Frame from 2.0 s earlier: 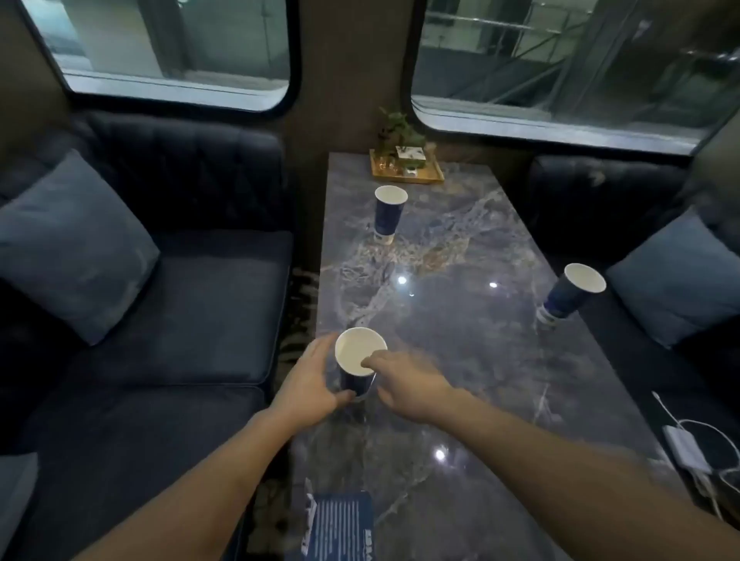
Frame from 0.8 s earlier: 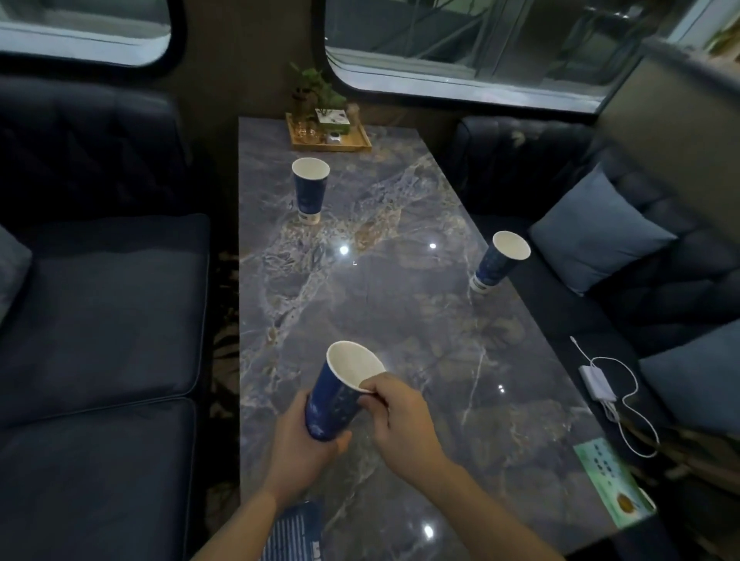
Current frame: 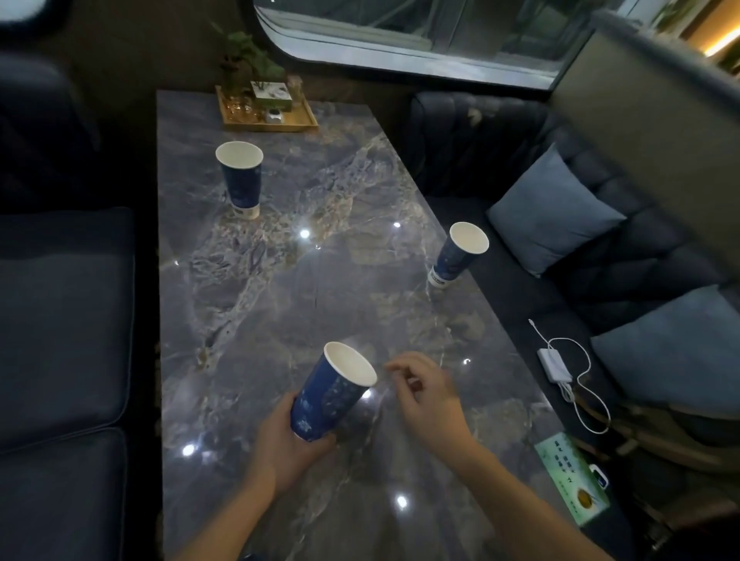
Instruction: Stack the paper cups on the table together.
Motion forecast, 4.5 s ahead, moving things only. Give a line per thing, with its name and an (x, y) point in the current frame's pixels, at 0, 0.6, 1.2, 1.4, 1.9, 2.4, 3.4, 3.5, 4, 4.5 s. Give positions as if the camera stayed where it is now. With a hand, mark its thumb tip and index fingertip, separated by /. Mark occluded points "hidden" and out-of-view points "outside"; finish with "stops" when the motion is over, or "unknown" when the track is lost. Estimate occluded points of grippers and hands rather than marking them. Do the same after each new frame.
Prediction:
blue paper cup: (331, 392) (325, 367) (315, 388) (303, 402) (278, 454) (265, 486) (303, 486) (303, 488) (309, 489) (305, 481)
blue paper cup: (457, 254) (455, 249) (451, 267) (440, 281) (393, 360) (373, 390) (324, 471) (324, 473) (326, 468) (321, 456)
left hand: (333, 442)/(317, 405) (333, 410)/(315, 377) (324, 436)/(301, 398) (317, 453)/(286, 414) (294, 521)/(262, 467) outside/(246, 484) outside/(282, 492) outside/(282, 497) outside/(291, 487) (328, 537)/(291, 473)
right hand: (398, 374)/(385, 371) (446, 283)/(450, 264) (458, 291)/(457, 288) (455, 301)/(446, 293) (440, 358)/(449, 350) (431, 389)/(431, 391) (375, 466)/(363, 468) (377, 461)/(366, 462) (365, 435)/(336, 424) (339, 436)/(335, 462)

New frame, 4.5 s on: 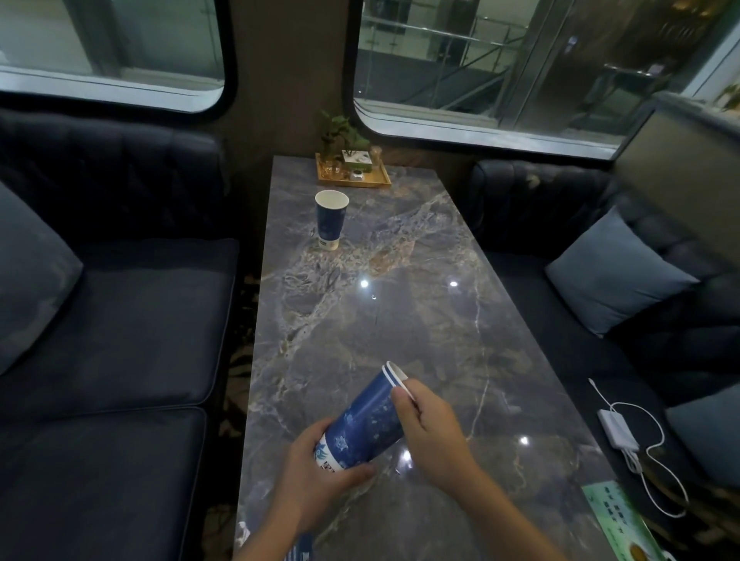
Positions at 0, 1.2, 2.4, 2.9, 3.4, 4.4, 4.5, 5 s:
blue paper cup: (363, 423) (315, 307) (295, 297) (292, 297) (311, 367) (331, 426) (338, 432) (366, 430)
blue paper cup: (377, 407) (322, 297) (298, 285) (294, 284) (318, 351) (350, 413) (360, 419) (387, 421)
blue paper cup: (331, 217) (331, 217) (333, 219) (337, 217) (368, 279) (438, 393) (439, 401) (418, 413)
left hand: (375, 477)/(350, 427) (321, 337)/(308, 309) (304, 321)/(291, 312) (305, 327)/(295, 319) (324, 404)/(310, 380) (319, 496)/(306, 435) (322, 501)/(312, 438) (342, 498)/(345, 429)
right hand: (393, 388)/(389, 400) (341, 279)/(334, 275) (332, 230)/(333, 228) (335, 217)/(341, 210) (388, 280)/(388, 264) (464, 412)/(458, 393) (466, 414)/(458, 395) (445, 424)/(425, 414)

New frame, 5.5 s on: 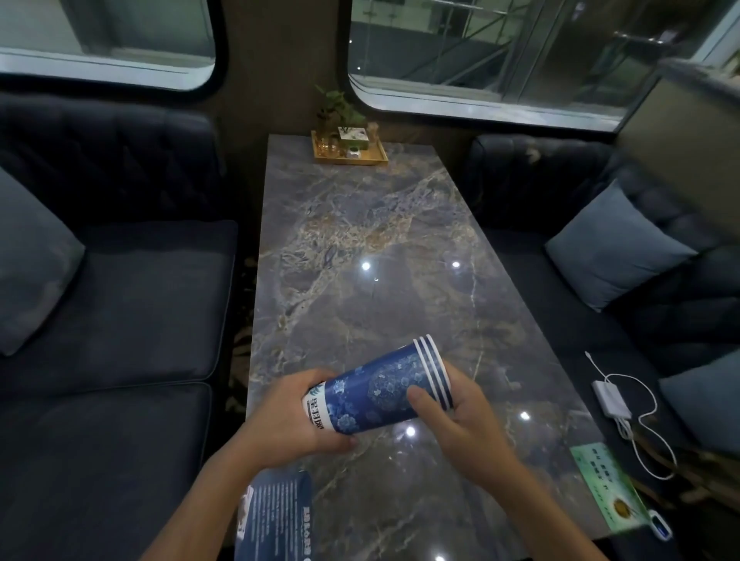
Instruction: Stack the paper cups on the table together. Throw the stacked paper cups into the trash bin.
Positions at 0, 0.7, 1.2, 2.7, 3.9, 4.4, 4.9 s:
blue paper cup: (371, 391) (407, 418) (475, 470) outside outside outside outside
blue paper cup: (390, 384) (425, 416) (495, 475) outside outside outside outside
blue paper cup: (400, 381) (435, 418) (500, 481) outside outside outside outside
left hand: (351, 449)/(349, 395) (383, 470)/(386, 409) (456, 510)/(454, 455) outside outside outside outside
right hand: (412, 387)/(404, 380) (457, 416)/(443, 407) (543, 509)/(537, 498) outside outside outside outside

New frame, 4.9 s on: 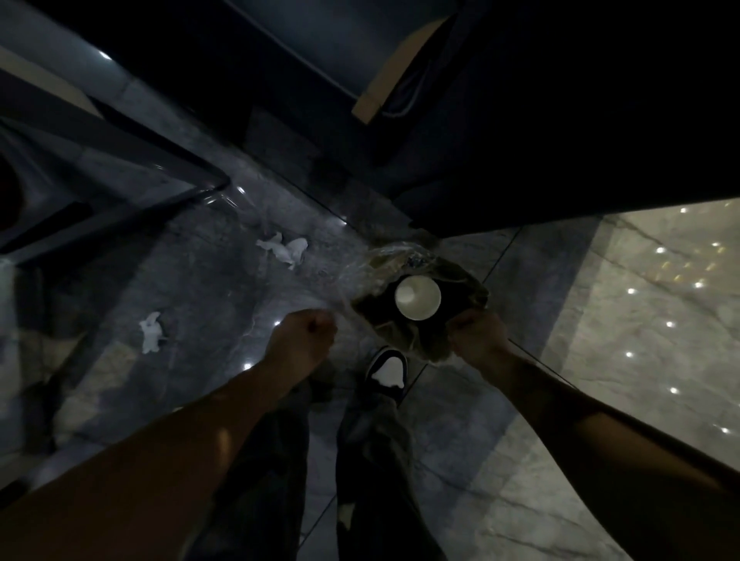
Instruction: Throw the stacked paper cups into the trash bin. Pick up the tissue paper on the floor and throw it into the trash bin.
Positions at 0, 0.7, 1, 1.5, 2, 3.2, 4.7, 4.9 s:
crumpled white tissue: (283, 249) (283, 249) (283, 249) (283, 249) (283, 249) (282, 250) (255, 264) (257, 266)
left hand: (328, 326)/(337, 341) (243, 321)/(240, 332) (190, 357)/(188, 360) (101, 458)/(85, 473) (104, 389)/(110, 392) (163, 334)/(148, 323) (140, 344)/(140, 334) (134, 345)/(137, 344)
right hand: (452, 328)/(447, 331) (351, 301)/(356, 313) (319, 309)/(321, 322) (239, 359)/(252, 358) (200, 350)/(202, 342) (271, 252)/(264, 244) (242, 276)/(240, 268) (247, 276)/(240, 268)

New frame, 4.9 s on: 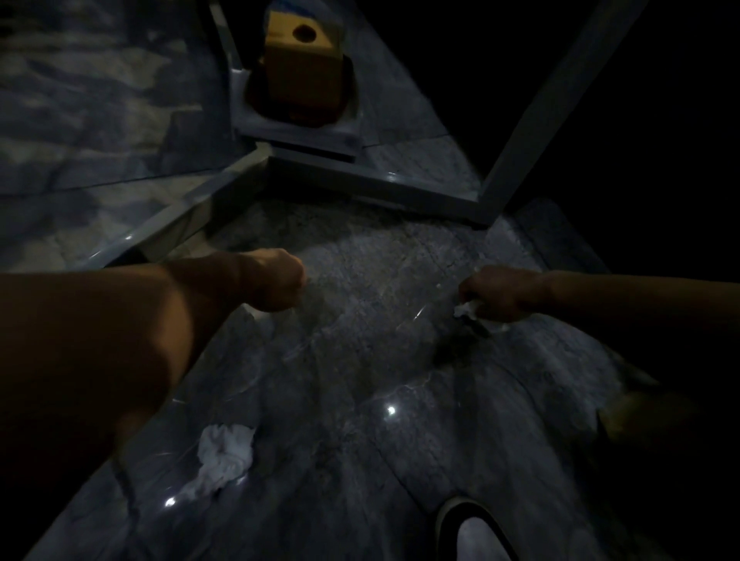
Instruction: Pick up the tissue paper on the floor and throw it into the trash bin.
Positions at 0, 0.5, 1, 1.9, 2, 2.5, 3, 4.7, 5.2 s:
crumpled white tissue: (308, 291) (327, 272) (322, 249) (324, 252) (317, 254) (313, 243) (307, 241) (169, 296) (257, 267)
crumpled white tissue: (475, 315) (479, 317) (413, 296) (345, 245) (335, 238) (323, 236) (322, 235) (191, 286) (278, 265)
crumpled white tissue: (223, 457) (223, 457) (223, 457) (223, 457) (223, 457) (223, 457) (223, 457) (264, 416) (359, 351)
left hand: (301, 289)/(294, 295) (350, 267)/(336, 276) (334, 226)/(338, 248) (369, 199)/(383, 242) (361, 202)/(374, 238) (343, 204)/(343, 225) (337, 215)/(330, 230) (222, 246)/(199, 273) (301, 233)/(286, 253)
right hand: (474, 310)/(463, 301) (482, 311)/(469, 305) (409, 286)/(406, 281) (340, 262)/(336, 254) (338, 269)/(327, 256) (355, 298)/(328, 253) (366, 335)/(338, 301) (281, 423)/(276, 416) (353, 350)/(357, 353)

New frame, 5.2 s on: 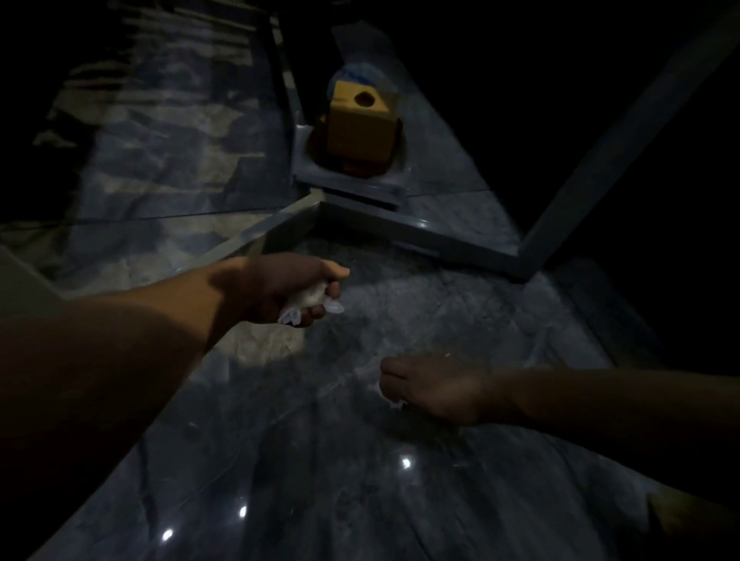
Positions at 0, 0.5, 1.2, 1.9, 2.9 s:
crumpled white tissue: (304, 303) (341, 305) (388, 277) (624, 336) outside
crumpled white tissue: (323, 303) (359, 305) (405, 276) (651, 331) outside
crumpled white tissue: (391, 396) hidden hidden outside outside
left hand: (347, 275)/(333, 293) (383, 278)/(371, 299) (423, 244)/(413, 266) (689, 298)/(676, 322) outside
right hand: (386, 395)/(389, 398) (443, 393)/(437, 379) (462, 336)/(493, 349) outside outside

